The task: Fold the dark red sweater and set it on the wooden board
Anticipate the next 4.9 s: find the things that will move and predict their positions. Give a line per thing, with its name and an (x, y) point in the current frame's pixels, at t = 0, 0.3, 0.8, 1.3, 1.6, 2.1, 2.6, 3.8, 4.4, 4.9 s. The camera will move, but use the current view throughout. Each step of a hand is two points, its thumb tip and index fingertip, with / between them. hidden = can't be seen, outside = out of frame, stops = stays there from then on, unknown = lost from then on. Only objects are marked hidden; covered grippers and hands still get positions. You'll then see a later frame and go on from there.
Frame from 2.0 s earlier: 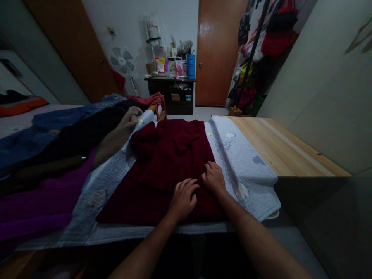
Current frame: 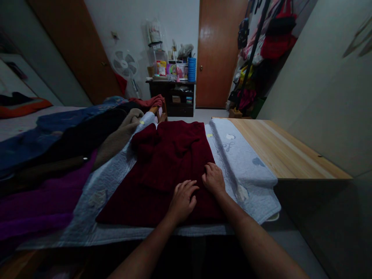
left hand: (193, 197)/(200, 189) (192, 197)/(200, 189) (193, 197)/(199, 192) (193, 197)/(199, 193) (193, 198)/(199, 193) (196, 197)/(200, 185) (199, 193)/(204, 180) (178, 164)/(177, 161) (205, 191)/(210, 187) (183, 165)/(175, 154)
right hand: (205, 173)/(205, 165) (202, 173)/(206, 163) (194, 159)/(195, 151) (196, 169)/(195, 161) (201, 166)/(201, 159) (206, 199)/(204, 184) (211, 197)/(206, 194) (201, 179)/(199, 169) (212, 169)/(207, 164) (209, 172)/(206, 161)

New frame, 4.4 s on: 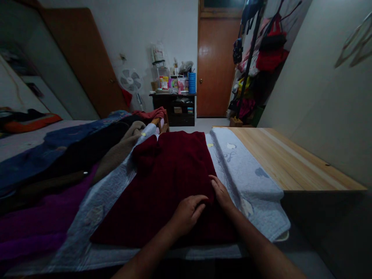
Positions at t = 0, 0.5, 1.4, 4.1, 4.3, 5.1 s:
dark red sweater: (170, 186) (171, 187) (173, 186) (172, 171) stops
left hand: (205, 207)/(211, 202) (183, 177)/(176, 165) (204, 165)/(202, 157) (204, 167)/(201, 156) stops
right hand: (213, 181)/(208, 176) (209, 185)/(206, 172) (211, 191)/(213, 178) (197, 136)/(198, 136) (199, 134)/(198, 136) (192, 145)/(194, 139)

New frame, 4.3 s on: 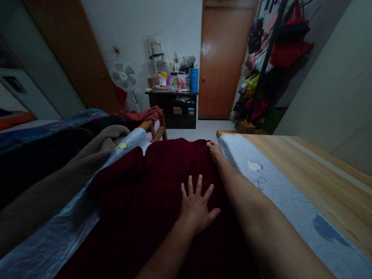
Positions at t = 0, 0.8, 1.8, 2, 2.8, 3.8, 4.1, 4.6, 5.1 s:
dark red sweater: (163, 208) (163, 208) (163, 208) (163, 209) (163, 211) (163, 210) (163, 209) (164, 217) (161, 240)
right hand: (206, 145)/(204, 147) (195, 162)/(198, 152) (213, 160)/(212, 159) (211, 165)/(210, 163) unknown

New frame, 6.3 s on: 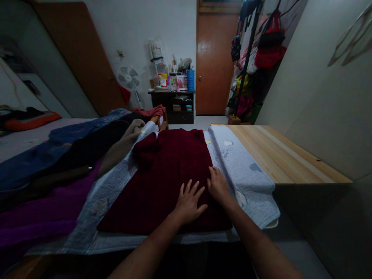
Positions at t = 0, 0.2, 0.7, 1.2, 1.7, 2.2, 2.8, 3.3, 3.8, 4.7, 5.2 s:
dark red sweater: (169, 180) (169, 180) (170, 179) (170, 180) (170, 180) (170, 180) (169, 180) (170, 180) (169, 181) (172, 168) (171, 164)
left hand: (207, 207)/(205, 188) (204, 206)/(203, 189) (183, 190)/(178, 183) (200, 192)/(201, 184) (201, 188)/(200, 182) (198, 195)/(198, 186) (191, 194)/(188, 183) (196, 192)/(197, 187) (195, 174)/(197, 169) (202, 157)/(200, 149) (197, 154)/(194, 146)
right hand: (210, 181)/(209, 169) (201, 181)/(203, 171) (205, 181)/(205, 171) (210, 178)/(209, 168) (210, 178)/(210, 168) (204, 173)/(203, 162) (208, 167)/(207, 162) (197, 171)/(198, 163) (202, 185)/(199, 174) (203, 147)/(200, 147) (197, 137)/(198, 134)

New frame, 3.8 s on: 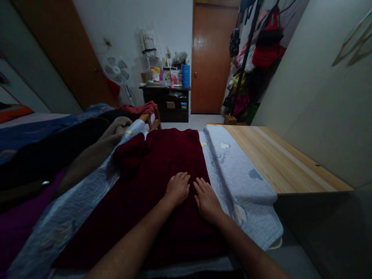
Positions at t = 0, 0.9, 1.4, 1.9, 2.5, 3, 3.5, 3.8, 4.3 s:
dark red sweater: (157, 194) (162, 176) (161, 169) stops
left hand: (188, 184)/(190, 177) (197, 162)/(194, 153) (191, 159)/(187, 150) (192, 160)/(188, 150) (192, 160)/(187, 150) (192, 159)/(188, 149) (193, 159)/(188, 150) (194, 159)/(193, 149) (197, 160)/(194, 153)
right hand: (196, 197)/(193, 183) (198, 151)/(194, 151) (192, 138)/(193, 135) (193, 135)/(192, 139) (190, 133)/(189, 135) (189, 133)/(190, 131) (188, 132)/(190, 133) (187, 134)/(189, 133) (190, 133)/(194, 131)

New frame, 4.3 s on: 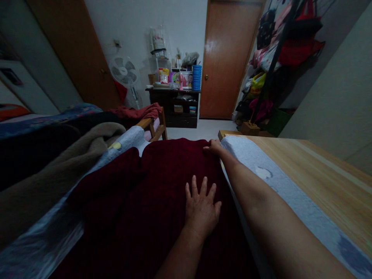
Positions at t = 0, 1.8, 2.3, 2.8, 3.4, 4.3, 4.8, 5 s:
dark red sweater: (161, 208) (160, 210) (160, 210) (160, 210) (161, 210) (158, 229) (162, 223) (162, 226)
right hand: (205, 147)/(210, 144) (209, 149)/(208, 152) (208, 155)/(211, 157) (215, 154)/(217, 152) (199, 157)/(204, 147) (203, 172)/(204, 163) (202, 162)/(206, 153) (205, 164)/(206, 157)

